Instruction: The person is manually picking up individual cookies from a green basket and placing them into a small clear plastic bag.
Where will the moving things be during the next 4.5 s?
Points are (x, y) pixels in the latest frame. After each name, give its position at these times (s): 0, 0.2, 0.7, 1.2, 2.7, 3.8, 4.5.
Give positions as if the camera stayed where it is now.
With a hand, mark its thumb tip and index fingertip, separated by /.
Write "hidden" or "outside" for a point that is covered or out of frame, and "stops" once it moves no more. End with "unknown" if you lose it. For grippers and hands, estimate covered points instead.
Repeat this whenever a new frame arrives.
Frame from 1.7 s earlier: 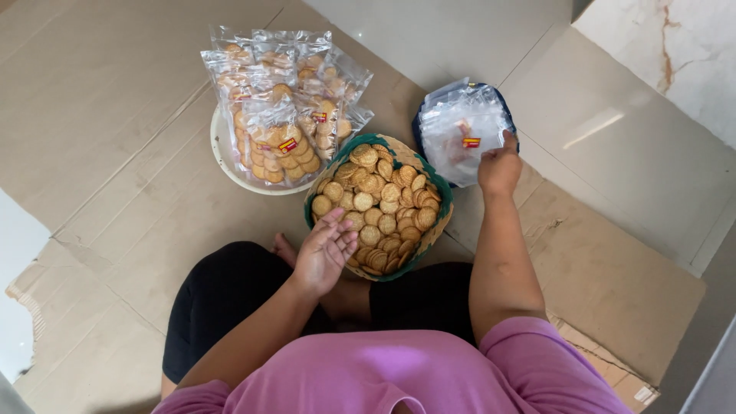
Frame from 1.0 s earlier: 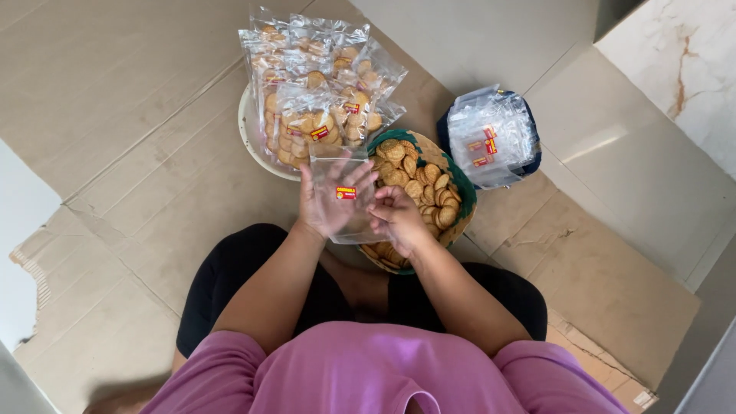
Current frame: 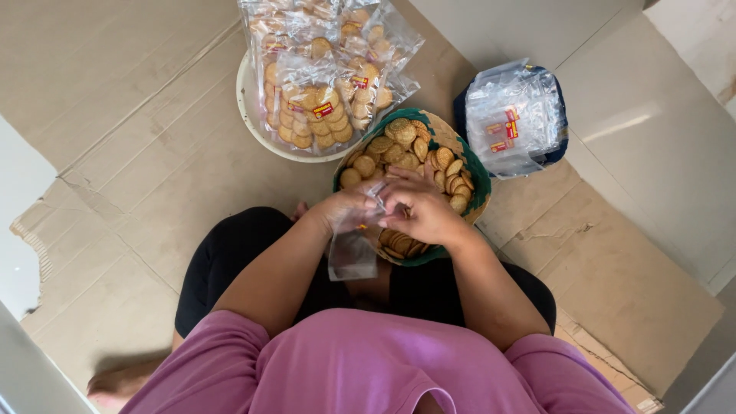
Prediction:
clear plastic bag with red and yellow label: (355, 233) (355, 231) (383, 202) (374, 206) (367, 198) (366, 195) (356, 165)
round golden cookie: hidden hidden hidden hidden (425, 155) (389, 186) (367, 149)
left hand: (369, 204)/(387, 191) (376, 210)/(393, 190) (361, 213)/(389, 193) (376, 185)/(387, 188) (365, 165)/(391, 179) (364, 154)/(393, 165) (330, 128)/(360, 135)
right hand: (379, 225)/(392, 213) (383, 232)/(392, 223) (414, 195)/(417, 195) (398, 207)/(410, 204) (430, 156)/(439, 142) (403, 172)/(400, 151) (450, 182)/(454, 174)

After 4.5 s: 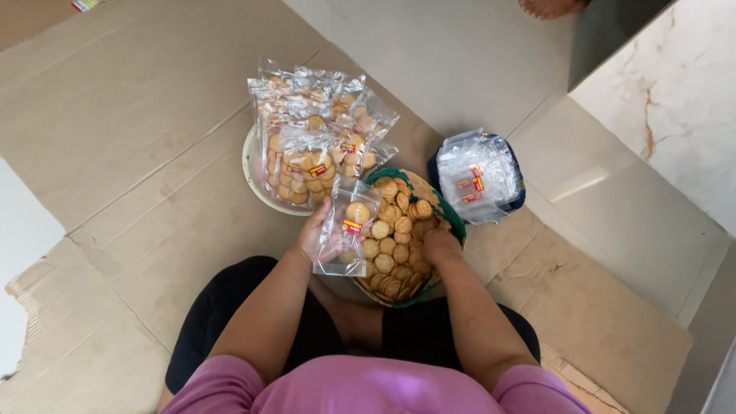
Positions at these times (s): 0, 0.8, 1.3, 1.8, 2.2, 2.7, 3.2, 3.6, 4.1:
clear plastic bag with red and yellow label: (348, 227) (356, 237) (369, 249) (366, 251) (366, 261) (382, 213) (381, 223) stops
round golden cookie: (358, 213) (365, 223) (383, 241) (381, 244) (382, 252) (385, 215) (384, 222) (379, 216) (381, 222)
round golden cookie: hidden hidden (435, 220) (424, 207) (398, 237) (403, 218) (383, 232) (381, 224) (386, 232)
left hand: (326, 196)/(352, 201) (336, 206)/(356, 211) (357, 218)/(381, 228) (361, 218)/(382, 230) (366, 227)/(384, 237) (351, 214)/(366, 225) (367, 236)/(365, 226) (358, 224)/(367, 223) (356, 224)/(369, 225)
right hand: (432, 241)/(435, 235) (408, 268)/(412, 252) (439, 221)/(442, 215) (428, 212)/(433, 204) (399, 234)/(397, 226) (406, 222)/(416, 214) (391, 237)/(393, 228) (401, 241)/(393, 232) (387, 240)/(394, 225)

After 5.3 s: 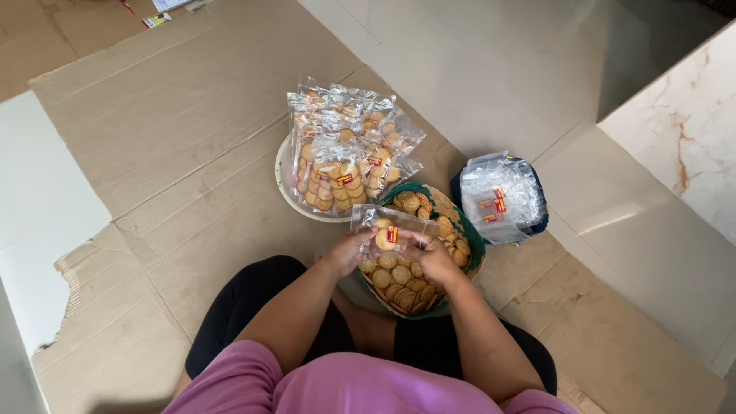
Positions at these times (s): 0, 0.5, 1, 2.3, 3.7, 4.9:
clear plastic bag with red and yellow label: (392, 233) (393, 233) (394, 237) (389, 249) (390, 230) (379, 206)
round golden cookie: (384, 225) (381, 224) (381, 228) (366, 231) (361, 222) (345, 210)
round golden cookie: (385, 239) (382, 240) (387, 242) (369, 251) (364, 244) (352, 229)
left hand: (379, 226)/(377, 231) (379, 227)/(379, 232) (375, 235)/(374, 233) (373, 238)/(375, 236) (373, 243)/(367, 228) (354, 215)/(352, 211)
right hand: (402, 251)/(396, 234) (402, 255)/(395, 234) (400, 253)/(399, 234) (401, 269)/(394, 263) (412, 241)/(421, 244) (396, 266)/(400, 259)

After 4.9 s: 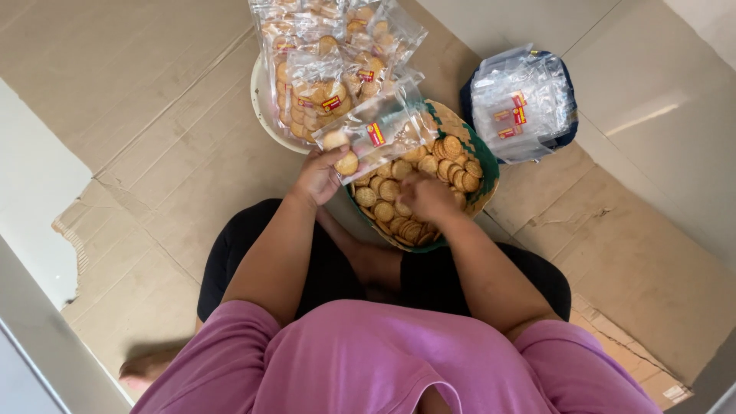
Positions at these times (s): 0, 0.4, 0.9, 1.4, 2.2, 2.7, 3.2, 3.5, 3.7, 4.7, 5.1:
clear plastic bag with red and yellow label: (375, 133) (376, 136) (378, 152) (388, 156) (401, 163) (400, 160) (390, 151) (380, 145) (381, 145) (366, 132) (365, 135)
round golden cookie: (336, 141) (336, 143) (340, 149) (350, 153) (365, 159) (362, 162) (346, 151) (336, 146) (337, 145) (321, 139) (322, 140)
round golden cookie: (346, 163) (345, 165) (345, 174) (355, 176) (371, 181) (374, 183) (358, 175) (348, 171) (349, 170) (339, 162) (339, 164)
round golden cookie: hidden hidden (442, 134) (377, 161) (390, 162) (384, 157) (366, 148) (357, 143) (358, 142) (341, 133) (342, 135)
left hand: (346, 147)/(345, 142) (350, 145)/(348, 137) (351, 158)/(353, 147) (360, 165)/(361, 153) (383, 172)/(380, 156) (382, 174)/(381, 160) (367, 156)/(364, 154) (355, 149)/(355, 149) (356, 149)/(355, 149) (342, 140)/(340, 138) (344, 140)/(342, 137)
right hand: (399, 199)/(405, 190) (414, 191)/(421, 194) (450, 137)/(459, 132) (418, 164)/(419, 152) (398, 172)/(408, 163) (401, 175)/(408, 161) (419, 172)/(417, 150) (425, 163)/(423, 155) (426, 153)/(427, 154) (417, 191)/(425, 187) (465, 133)/(472, 119)

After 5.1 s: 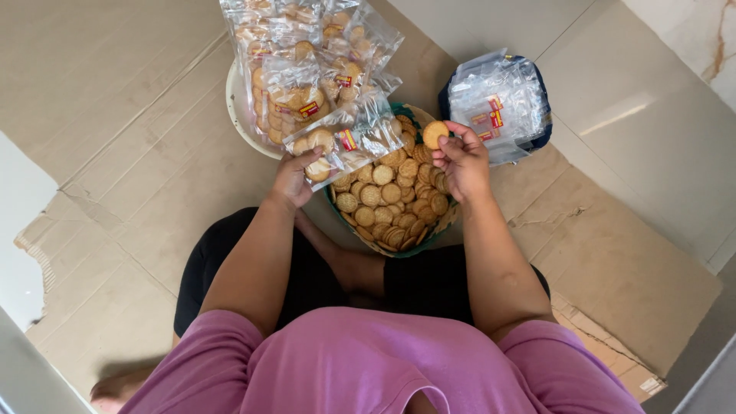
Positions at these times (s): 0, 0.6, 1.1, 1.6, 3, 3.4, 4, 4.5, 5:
clear plastic bag with red and yellow label: (344, 140) (361, 158) (372, 163) (373, 168) (372, 170) (362, 160) (362, 159) (358, 154) (355, 146)
round golden cookie: (301, 146) (319, 154) (330, 156) (331, 157) (332, 154) (319, 151) (320, 150) (316, 148) (310, 146)
round golden cookie: (319, 169) (328, 179) (338, 182) (339, 182) (335, 181) (326, 177) (327, 176) (325, 176) (321, 171)
round golden cookie: (321, 140) (339, 153) (351, 156) (352, 159) (352, 157) (341, 151) (342, 150) (336, 147) (331, 142)
round golden cookie: (435, 135) (412, 147) (392, 166) (369, 178) (354, 179) (345, 171) (348, 170) (343, 167) (339, 162)
left hand: (323, 145)/(321, 143) (338, 162)/(335, 155) (347, 166)/(345, 157) (350, 168)/(347, 157) (351, 171)/(347, 156) (339, 161)/(335, 150) (340, 161)/(334, 149) (336, 156)/(334, 147) (332, 151)/(329, 143)
right hand: (442, 138)/(447, 124) (418, 148)/(426, 140) (391, 173)/(402, 148) (392, 188)/(387, 168) (393, 198)/(381, 180) (396, 187)/(392, 175) (398, 176)/(400, 175) (400, 178)/(396, 167) (403, 173)/(412, 132)

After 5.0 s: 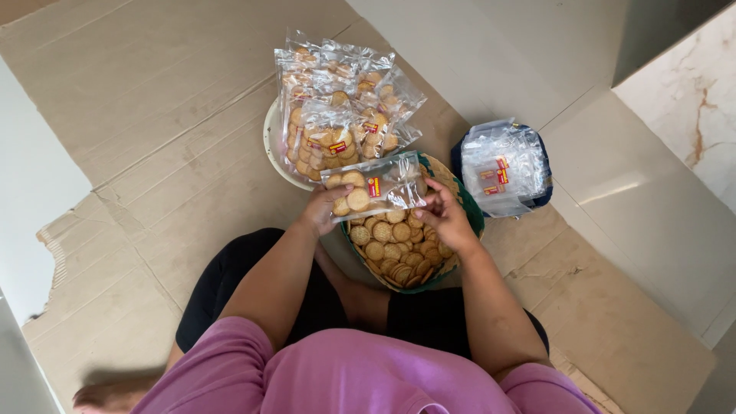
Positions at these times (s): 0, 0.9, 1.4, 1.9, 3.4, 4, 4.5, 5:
clear plastic bag with red and yellow label: (374, 186) (377, 191) (370, 201) (370, 203) (373, 200) (371, 195) (366, 193) (368, 199)
round golden cookie: (333, 182) (336, 188) (327, 201) (332, 199) (334, 195) (331, 193) stops
round golden cookie: (340, 206) (343, 213) (337, 225) (338, 223) stops
round golden cookie: (353, 181) (355, 186) (348, 198) (350, 196) (352, 194) (350, 191) (346, 188) (348, 193)
round golden cookie: (358, 199) (362, 206) (355, 217) (356, 215) (360, 212) (357, 208) stops
round golden cookie: hidden hidden hidden hidden hidden (438, 216) (440, 204) (450, 189)
left hand: (354, 188)/(351, 181) (355, 196)/(351, 185) (347, 207)/(343, 201) (351, 204)/(346, 199) (351, 205)/(347, 197) (349, 202)/(344, 193) stops
right hand: (415, 215)/(427, 180) (416, 238)/(422, 227) (450, 194)/(484, 163) (411, 250)/(413, 226) (451, 238)/(453, 242) (442, 218)/(446, 211) (446, 206)/(451, 198) (459, 193)/(466, 187)

